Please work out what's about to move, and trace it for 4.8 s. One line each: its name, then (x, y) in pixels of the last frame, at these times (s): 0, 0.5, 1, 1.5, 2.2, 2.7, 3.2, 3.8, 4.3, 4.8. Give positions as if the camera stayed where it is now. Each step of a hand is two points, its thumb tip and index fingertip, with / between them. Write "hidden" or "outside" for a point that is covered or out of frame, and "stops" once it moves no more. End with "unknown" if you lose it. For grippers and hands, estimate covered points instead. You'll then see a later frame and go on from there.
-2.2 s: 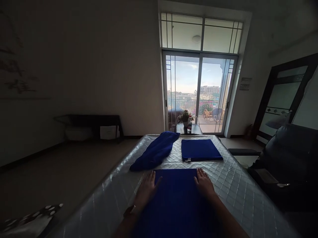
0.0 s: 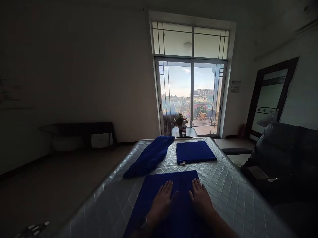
left hand: (176, 193)/(176, 184) (152, 198)/(148, 188) unknown
right hand: (189, 191)/(193, 181) (189, 191)/(193, 181) (189, 197)/(191, 185) (191, 221)/(193, 205) (191, 222)/(192, 205) (193, 222)/(194, 205) (188, 194)/(192, 183) stops

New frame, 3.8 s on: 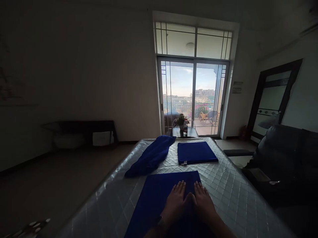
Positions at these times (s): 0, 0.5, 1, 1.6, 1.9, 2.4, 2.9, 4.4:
left hand: (190, 194)/(187, 183) (154, 192)/(149, 184) (157, 192)/(152, 183) (160, 193)/(155, 184) (161, 192)/(155, 183) (197, 185)/(194, 175) (166, 184)/(164, 177) (160, 185)/(154, 177)
right hand: (193, 195)/(194, 185) (192, 194)/(194, 184) (191, 194)/(194, 183) (188, 180)/(191, 172) (189, 180)/(192, 172) (192, 182)/(193, 173) (190, 180)/(193, 172) (191, 196)/(195, 186)

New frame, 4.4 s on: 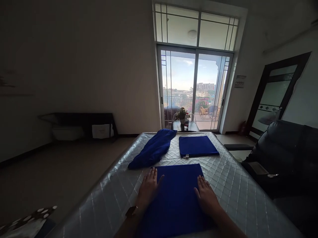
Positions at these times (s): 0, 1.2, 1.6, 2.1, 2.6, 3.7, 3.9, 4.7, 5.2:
left hand: (163, 176)/(157, 169) (160, 202)/(153, 189) (174, 202)/(170, 189) (177, 207)/(176, 190) (151, 205)/(149, 191) (196, 187)/(194, 177) (193, 187)/(191, 176) (161, 182)/(154, 174) (161, 182)/(154, 174)
right hand: (194, 187)/(198, 178) (196, 192)/(197, 180) (199, 217)/(199, 200) (199, 217)/(198, 199) (199, 217)/(199, 200) (196, 183)/(195, 175) (196, 183)/(196, 174) (194, 180)/(196, 171) (193, 172)/(194, 165)

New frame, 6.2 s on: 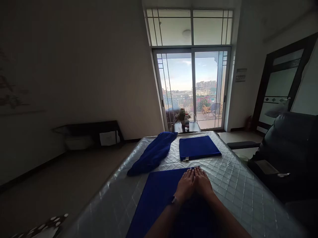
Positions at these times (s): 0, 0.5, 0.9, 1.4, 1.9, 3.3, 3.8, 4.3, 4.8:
left hand: (197, 180)/(194, 171) (164, 180)/(161, 173) (161, 180)/(155, 173) (160, 180)/(154, 174) (161, 180)/(154, 173) (158, 211)/(153, 196) (193, 232)/(193, 205) (152, 234)/(151, 211) (154, 237)/(151, 210)
right hand: (195, 178)/(194, 169) (193, 176)/(195, 168) (192, 176)/(194, 168) (192, 180)/(194, 171) (191, 192)/(196, 181) (197, 225)/(198, 206) (197, 231)/(197, 210) (196, 231)/(198, 210) (196, 209)/(194, 195)

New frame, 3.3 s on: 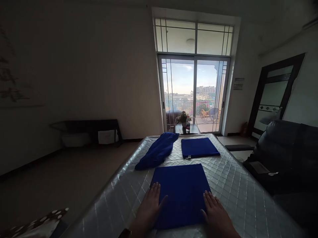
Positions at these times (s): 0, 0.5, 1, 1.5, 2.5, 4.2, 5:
left hand: (169, 197)/(162, 185) (199, 213)/(197, 193) (164, 215)/(161, 198) (165, 217)/(161, 197) (191, 179)/(188, 171) (165, 178)/(159, 172) (198, 173)/(195, 167)
right hand: (201, 209)/(201, 195) (201, 213)/(200, 198) (200, 213)/(201, 199) (200, 195)/(198, 186) (198, 180)/(199, 172) (195, 171)/(197, 165) (197, 172)/(197, 165)

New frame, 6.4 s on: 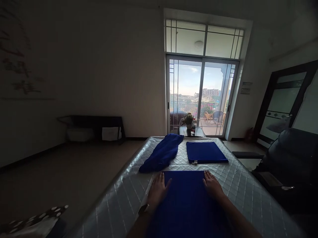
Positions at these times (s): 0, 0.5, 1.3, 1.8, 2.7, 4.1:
left hand: (171, 179)/(162, 174) (171, 180)/(163, 174) (209, 182)/(210, 175) (171, 178)/(166, 172) (169, 178)/(163, 173) (171, 189)/(165, 181)
right hand: (204, 180)/(204, 172) (204, 186)/(206, 177) (206, 188)/(204, 177) (205, 186)/(206, 177) (205, 186)/(205, 177) (206, 189)/(207, 179)

